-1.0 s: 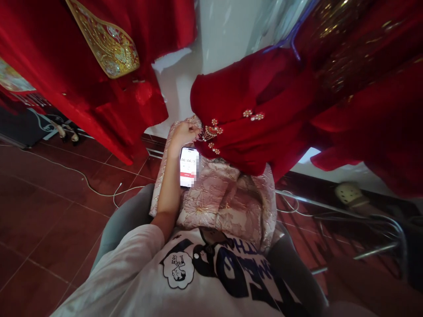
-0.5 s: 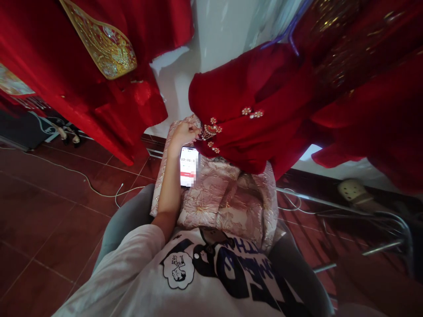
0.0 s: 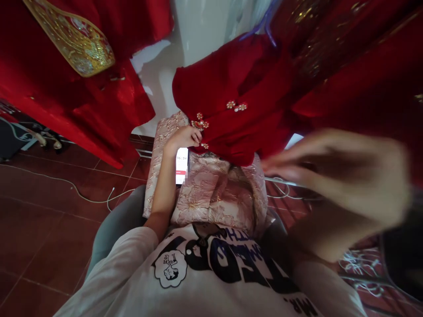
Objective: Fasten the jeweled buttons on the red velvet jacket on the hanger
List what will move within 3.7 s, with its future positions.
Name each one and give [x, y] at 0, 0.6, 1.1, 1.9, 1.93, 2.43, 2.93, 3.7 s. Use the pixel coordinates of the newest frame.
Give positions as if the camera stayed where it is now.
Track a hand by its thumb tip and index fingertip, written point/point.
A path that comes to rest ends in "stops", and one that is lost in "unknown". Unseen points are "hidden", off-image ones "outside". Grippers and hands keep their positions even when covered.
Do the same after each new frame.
left hand: [195, 146]/[200, 142] [201, 146]/[200, 143] [203, 145]/[201, 141] [202, 116]/[203, 118] [202, 116]/[203, 118] [201, 122]/[200, 121] [200, 118]/[201, 122] [223, 110]/[218, 114]
right hand: [263, 162]/[260, 150] [210, 150]/[206, 150] [210, 151]/[206, 151] [210, 152]/[207, 151] [210, 152]/[207, 151] [212, 151]/[209, 151] [214, 151]/[211, 150] [220, 155]/[214, 153]

